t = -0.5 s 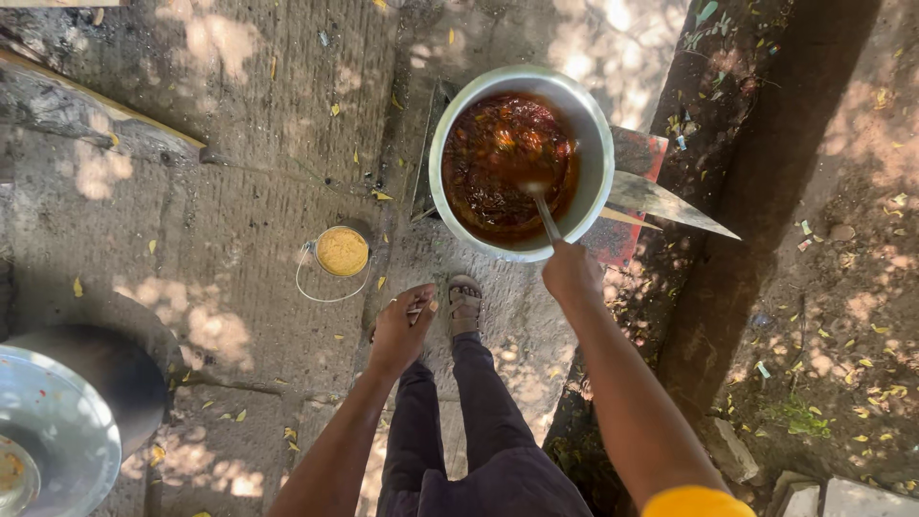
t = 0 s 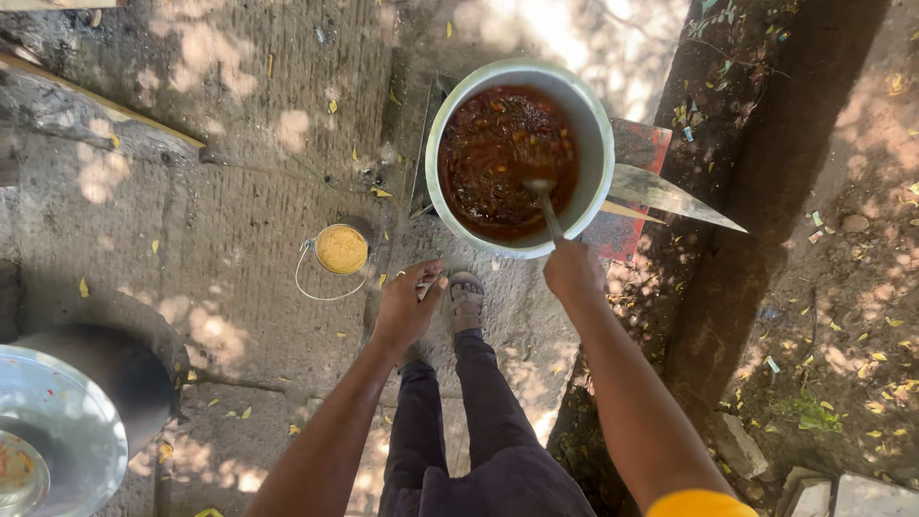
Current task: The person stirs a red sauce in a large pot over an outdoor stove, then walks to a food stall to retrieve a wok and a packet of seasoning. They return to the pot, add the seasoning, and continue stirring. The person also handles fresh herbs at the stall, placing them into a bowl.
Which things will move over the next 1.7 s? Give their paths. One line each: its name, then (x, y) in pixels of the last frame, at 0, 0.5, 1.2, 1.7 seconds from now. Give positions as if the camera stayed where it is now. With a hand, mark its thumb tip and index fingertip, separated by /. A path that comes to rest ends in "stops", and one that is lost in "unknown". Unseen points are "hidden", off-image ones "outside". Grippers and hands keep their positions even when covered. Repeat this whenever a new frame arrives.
long-handled metal ladle: (550, 214) (551, 212) (513, 235) (516, 234)
right hand: (550, 246)/(550, 237) (549, 251)/(551, 237) (530, 259)/(531, 268) (526, 259)/(532, 259)

